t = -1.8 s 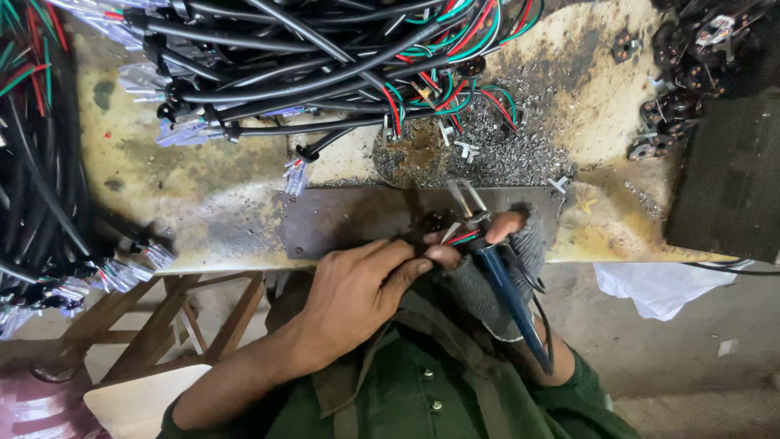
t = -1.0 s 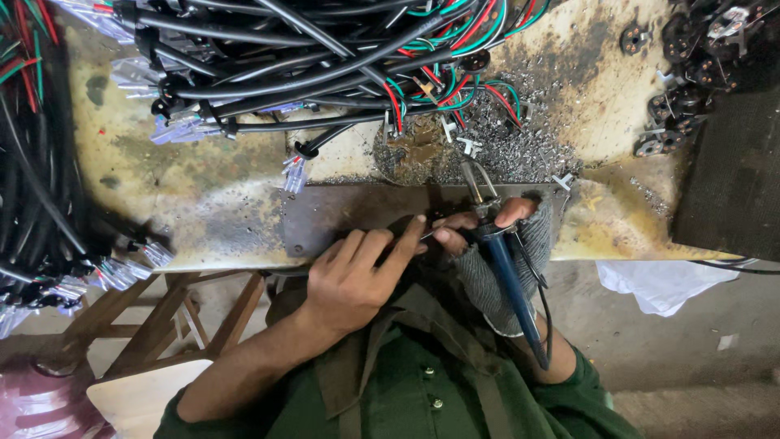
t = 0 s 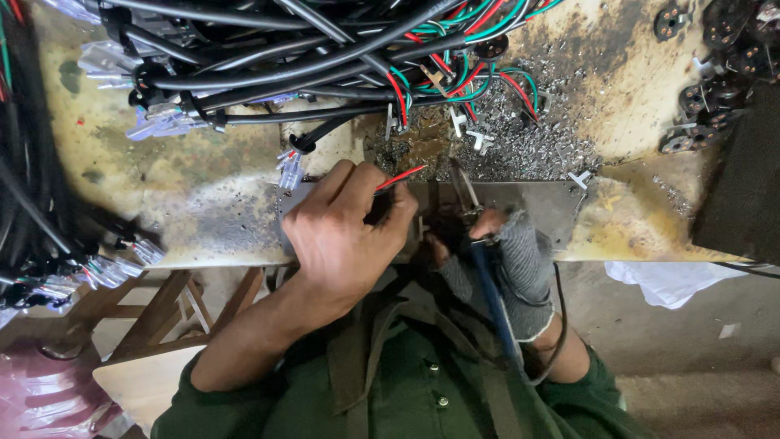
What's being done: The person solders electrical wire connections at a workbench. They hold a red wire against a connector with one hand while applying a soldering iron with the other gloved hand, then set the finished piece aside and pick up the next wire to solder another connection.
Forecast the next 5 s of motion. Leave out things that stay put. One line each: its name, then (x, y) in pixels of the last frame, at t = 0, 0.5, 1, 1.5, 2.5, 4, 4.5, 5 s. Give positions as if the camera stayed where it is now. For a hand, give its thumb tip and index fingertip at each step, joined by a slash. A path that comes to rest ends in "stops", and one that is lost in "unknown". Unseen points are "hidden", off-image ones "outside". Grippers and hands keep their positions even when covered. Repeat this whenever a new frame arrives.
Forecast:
blue-handled soldering iron: (480, 254) (515, 293) (508, 302) (508, 305) (513, 308) (483, 281) (475, 280) (488, 265)
black cable with red and green wires: (347, 213) (367, 260) (375, 259) stops
left hand: (395, 183)/(380, 194) (417, 248)/(410, 236) (426, 244)/(414, 239) (425, 247)/(415, 241) (427, 242)/(411, 244) (431, 243)/(409, 246) (429, 243)/(407, 248) (423, 250)/(408, 238)
right hand: (465, 233)/(481, 227) (483, 265)/(505, 256) (483, 273)/(492, 274) (484, 279)/(500, 271) (488, 284)/(494, 282) (460, 279)/(478, 265) (461, 287)/(456, 277) (436, 256)/(454, 244)

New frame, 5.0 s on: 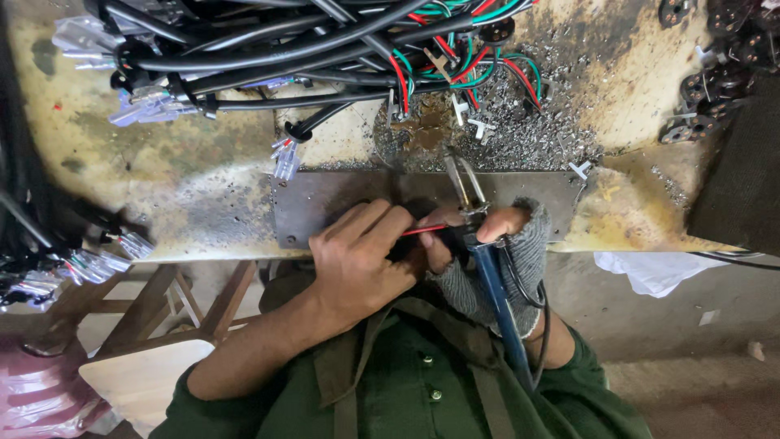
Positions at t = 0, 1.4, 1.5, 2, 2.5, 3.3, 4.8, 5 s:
blue-handled soldering iron: (484, 256) (480, 253) (477, 255) (446, 258) (453, 263) (497, 291) stops
black cable with red and green wires: (372, 249) (337, 215) (334, 228) (351, 275) (343, 254) (361, 256) stops
round black connector: hidden (406, 197) (410, 221) (404, 220) (400, 218) (410, 218) stops
left hand: (420, 242)/(404, 229) (388, 179)/(370, 190) (393, 195)/(374, 207) (401, 244)/(399, 236) (395, 234)/(385, 229) (410, 230)/(394, 234) stops
right hand: (431, 247)/(450, 235) (422, 245)/(465, 230) (415, 248)/(451, 240) (453, 236)/(442, 241) (437, 228)/(416, 237) (460, 268)/(470, 265) (470, 260)/(476, 261) (475, 262)/(483, 258)

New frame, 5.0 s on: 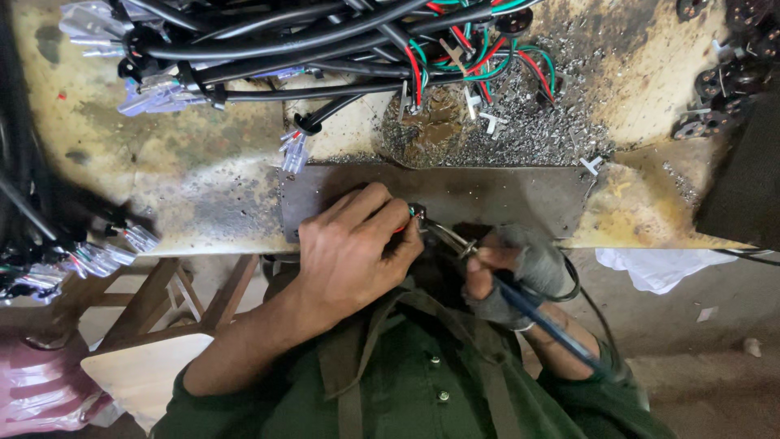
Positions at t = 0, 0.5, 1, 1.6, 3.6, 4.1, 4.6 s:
blue-handled soldering iron: (506, 288) (544, 241) (706, 106) (526, 238) (486, 237) (550, 222) (505, 235)
black cable with red and green wires: (366, 249) (365, 246) (366, 245) (377, 246) (252, 77) stops
black cable with red and green wires: hidden hidden hidden hidden (1, 200) (393, 270) (368, 263)
round black connector: (417, 212) (414, 211) (416, 209) (423, 208) (444, 60) stops
round black connector: hidden hidden hidden (479, 204) (441, 204) stops
left hand: (414, 221)/(398, 226) (413, 220)/(396, 226) (414, 217)/(397, 225) (419, 217)/(405, 223) (22, 212)/outside (373, 280)/(373, 252) (423, 238)/(418, 224)
right hand: (480, 258)/(488, 254) (526, 261)/(530, 214) (666, 69)/(735, 45) (463, 220)/(533, 201) (430, 214)/(486, 200) (502, 221)/(540, 200) (444, 219)/(500, 202)

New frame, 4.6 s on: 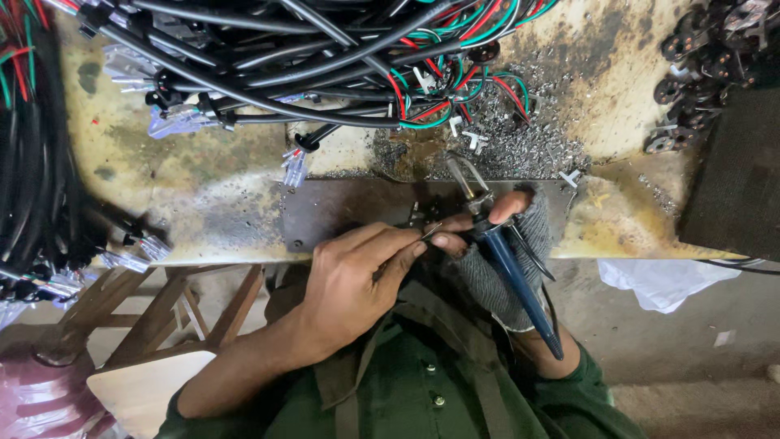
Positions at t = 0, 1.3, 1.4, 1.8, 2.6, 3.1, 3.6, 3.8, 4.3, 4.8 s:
blue-handled soldering iron: (498, 248) (495, 254) (492, 254) (468, 261) (472, 307) (488, 311) (515, 310) (500, 314) (486, 310) (475, 293)
black cable with red and green wires: (366, 274) (364, 271) (357, 263) (346, 230) (363, 262) stops
left hand: (418, 250)/(414, 237) (411, 246)/(409, 232) (405, 233)/(403, 219) (394, 199)/(383, 194) (421, 250)/(411, 235) (428, 247)/(414, 239) stops
right hand: (440, 234)/(492, 216) (436, 235)/(456, 232) (434, 234)/(453, 233) (444, 247)/(472, 237) (462, 284)/(472, 277) (470, 282)/(488, 284) (485, 277)/(498, 279) (479, 293)/(490, 300) (478, 281)/(485, 286) (460, 288)/(466, 275)

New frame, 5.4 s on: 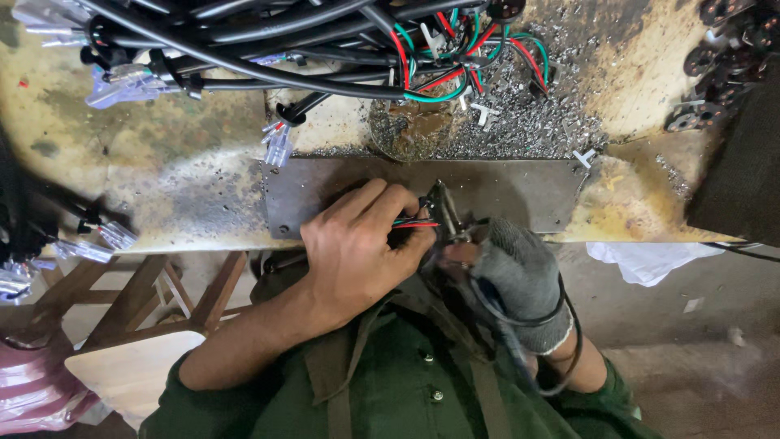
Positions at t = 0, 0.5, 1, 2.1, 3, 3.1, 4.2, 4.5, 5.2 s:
blue-handled soldering iron: (473, 271) (489, 254) (483, 253) (476, 249) (436, 248) (436, 248) (457, 252) (466, 253) (492, 283)
black cable with red and green wires: (360, 240) (358, 240) (356, 243) (323, 220) (345, 269) (344, 269) (342, 249) (343, 251) (354, 251)
round black connector: (427, 205) (427, 202) (428, 200) (413, 212) (394, 206) (394, 206) (389, 212) stops
left hand: (426, 222)/(409, 213) (410, 232)/(403, 202) (414, 225)/(412, 207) (382, 184)/(367, 196) (381, 228)/(379, 216) (382, 229)/(381, 216) (387, 220)/(381, 215) (389, 223)/(384, 215) (396, 229)/(387, 226)
right hand: (455, 265)/(453, 249) (426, 242)/(454, 223) (485, 232)/(448, 214) (409, 235)/(465, 213) (409, 235)/(427, 219) (411, 234)/(427, 218) (426, 229)/(445, 214) (440, 244)/(473, 231) (469, 250)/(474, 260)

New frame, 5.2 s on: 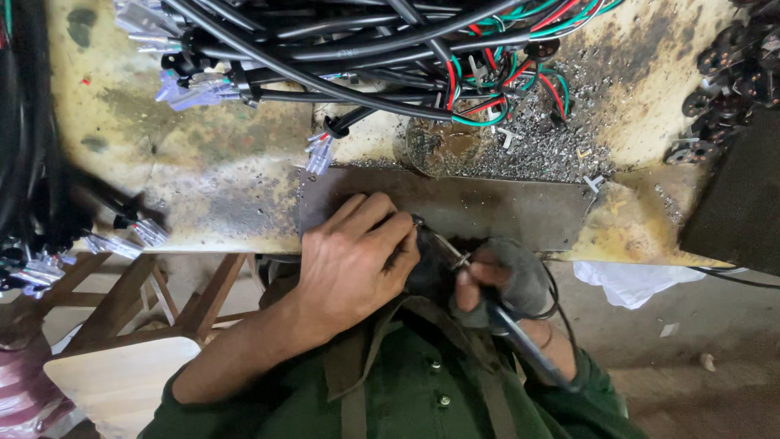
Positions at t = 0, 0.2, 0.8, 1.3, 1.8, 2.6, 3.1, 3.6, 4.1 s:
blue-handled soldering iron: (491, 299) (488, 299) (485, 298) (482, 301) (490, 299) (487, 293) (682, 168) (682, 147) (668, 175)
right hand: (470, 266)/(475, 275) (466, 271)/(472, 270) (463, 271)/(473, 271) (460, 276)/(475, 270) (462, 273)/(474, 271) (470, 256)/(479, 260) (660, 130)/(724, 113) (745, 69)/(744, 59) (640, 126)/(697, 116)

